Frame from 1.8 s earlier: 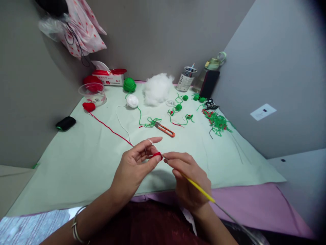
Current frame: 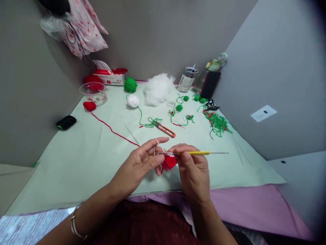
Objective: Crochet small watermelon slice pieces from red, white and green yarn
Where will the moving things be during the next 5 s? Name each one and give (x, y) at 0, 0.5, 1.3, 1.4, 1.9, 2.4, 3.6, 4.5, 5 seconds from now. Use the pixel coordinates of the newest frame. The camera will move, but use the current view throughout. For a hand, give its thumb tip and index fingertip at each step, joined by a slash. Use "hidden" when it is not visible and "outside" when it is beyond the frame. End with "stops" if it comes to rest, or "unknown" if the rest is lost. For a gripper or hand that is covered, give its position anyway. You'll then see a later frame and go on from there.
yellow-handled crochet hook: (194, 154) (195, 155) (208, 165) (209, 169) (200, 189) (205, 179) (177, 195) (189, 178) (195, 150)
small red and white crochet piece: (170, 161) (168, 162) (163, 161) (162, 159) (160, 159) (160, 160) (165, 158) (163, 162) (165, 158)
left hand: (167, 154)/(170, 139) (167, 157)/(170, 141) (164, 158)/(165, 141) (164, 159)/(165, 140) (165, 150)/(165, 137) (157, 147)/(161, 134) (168, 157)/(164, 138) (165, 151)/(167, 142) (167, 155)/(169, 144)
right hand: (182, 152)/(174, 151) (180, 154)/(172, 153) (188, 161)/(178, 159) (186, 163)/(177, 161) (174, 169)/(166, 164) (178, 167)/(168, 165) (167, 167)/(162, 158) (172, 160)/(164, 155) (184, 149)/(175, 150)

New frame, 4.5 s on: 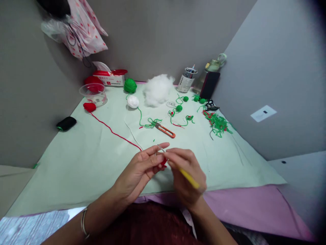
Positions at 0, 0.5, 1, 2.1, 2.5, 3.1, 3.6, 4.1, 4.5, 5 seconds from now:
yellow-handled crochet hook: (189, 178) (195, 151) (200, 184) (196, 158) (195, 152) (207, 163) (177, 197) (198, 165) (198, 154) (194, 154)
small red and white crochet piece: (163, 163) (165, 158) (161, 158) (163, 160) (164, 159) (162, 160) (163, 158) (164, 159) (160, 157) (163, 156)
left hand: (165, 152)/(167, 142) (167, 156)/(169, 145) (166, 158)/(163, 136) (169, 157)/(169, 143) (169, 161)/(169, 144) (165, 158)/(166, 144) (168, 158)/(165, 140) (169, 157)/(167, 141) (165, 153)/(166, 142) (168, 153)/(167, 140)
right hand: (171, 160)/(164, 155) (183, 150)/(175, 151) (176, 169)/(166, 163) (177, 153)/(170, 151) (181, 151)/(174, 152) (187, 160)/(177, 158) (165, 171)/(158, 163) (173, 159)/(166, 156) (184, 150)/(174, 151) (178, 152)/(172, 150)

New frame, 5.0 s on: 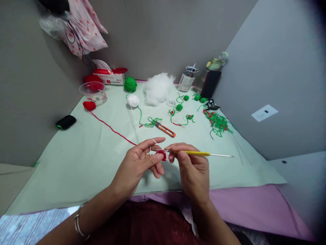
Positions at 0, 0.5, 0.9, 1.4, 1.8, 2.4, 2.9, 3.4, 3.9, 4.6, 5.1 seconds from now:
yellow-handled crochet hook: (195, 153) (195, 146) (197, 188) (197, 158) (206, 155) (198, 149) (181, 189) (179, 184) (197, 152) (204, 151) (209, 161)
right hand: (178, 151)/(172, 149) (188, 144)/(179, 149) (172, 166)/(163, 160) (181, 153)/(173, 153) (186, 151)/(177, 149) (187, 148)/(177, 151) (170, 164)/(160, 158) (167, 162)/(160, 155) (181, 149)/(173, 148) (189, 150)/(178, 152) (186, 155)/(177, 153)

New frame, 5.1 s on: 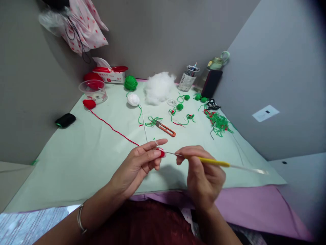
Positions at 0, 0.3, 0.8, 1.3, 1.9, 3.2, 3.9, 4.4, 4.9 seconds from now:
yellow-handled crochet hook: (210, 161) (197, 161) (196, 156) (205, 155) (204, 156) (177, 157) (152, 140) (147, 140) (142, 142)
small red and white crochet piece: (161, 153) (163, 156) (163, 156) (162, 156) (161, 156) (153, 155) (136, 131) (134, 128) (130, 129)
orange thread snips: (165, 129) (165, 129) (165, 129) (165, 129) (165, 129) (165, 129) (165, 129) (166, 125) (166, 121)
left hand: (166, 152)/(168, 141) (171, 154)/(168, 138) (169, 152)/(170, 140) (166, 154)/(167, 140) (166, 151)/(167, 138) (157, 143)/(154, 145) (142, 124)/(137, 129) (138, 122)/(135, 127) (131, 124)/(126, 130)
right hand: (187, 155)/(178, 152) (175, 156)/(167, 152) (179, 151)/(172, 150) (188, 154)/(176, 153) (186, 153)/(176, 151) (165, 153)/(157, 145) (153, 127)/(150, 137) (163, 117)/(156, 130) (169, 123)/(166, 126)

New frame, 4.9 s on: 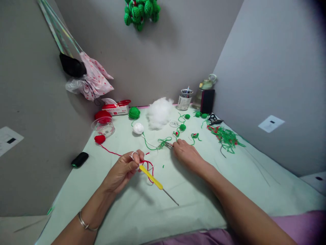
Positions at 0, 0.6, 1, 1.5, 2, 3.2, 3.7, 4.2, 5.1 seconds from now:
yellow-handled crochet hook: (152, 178) (151, 173) (162, 180) (158, 178) (155, 175) (157, 178) (160, 178) (162, 175) (172, 180)
small red and white crochet piece: (139, 166) (137, 166) (149, 171) (145, 169) (141, 166) (144, 169) (146, 169) (147, 168) (156, 172)
orange thread snips: (172, 146) (167, 147) (161, 155) (163, 147) (154, 165) (155, 166) (154, 167) (155, 166) (174, 164)
left hand: (140, 163)/(136, 167) (140, 161)/(137, 164) (153, 168)/(150, 171) (149, 165)/(145, 169) (143, 162)/(139, 166) (145, 166)/(141, 169) (146, 168)/(142, 169) (149, 168)/(143, 170) (157, 166)/(154, 165)
right hand: (175, 147)/(172, 151) (164, 151)/(167, 156) (150, 169)/(153, 170) (162, 150)/(159, 161) (156, 164)/(159, 179) (156, 166)/(158, 181) (155, 164)/(156, 183) (154, 162)/(153, 181) (161, 184)/(152, 164)

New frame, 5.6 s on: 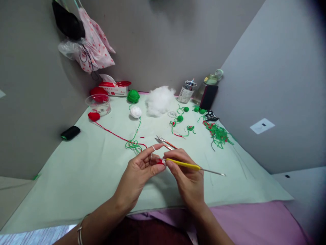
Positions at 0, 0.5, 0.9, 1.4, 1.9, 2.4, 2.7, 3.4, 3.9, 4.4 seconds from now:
yellow-handled crochet hook: (184, 165) (193, 160) (205, 172) (207, 198) (210, 171) (211, 169) (200, 162) (192, 198) (210, 169) (185, 201)
small red and white crochet piece: (161, 162) (164, 165) (164, 166) (164, 165) (166, 164) (164, 162) (168, 165) (166, 166) (169, 167) (163, 169)
left hand: (166, 164)/(162, 144) (167, 161)/(166, 148) (166, 163)/(167, 150) (166, 162)/(162, 144) (169, 161)/(168, 146) (168, 157)/(170, 148) (173, 163)/(172, 149) (172, 165)/(167, 145) (169, 162)/(170, 148) (171, 163)/(170, 148)
right hand: (165, 160)/(163, 158) (181, 157)/(173, 157) (184, 166)/(174, 166) (182, 176)/(172, 173) (189, 164)/(178, 165) (188, 161)/(180, 161) (184, 158)/(176, 159) (173, 175)/(167, 168) (192, 165)/(181, 167) (173, 174)/(163, 168)

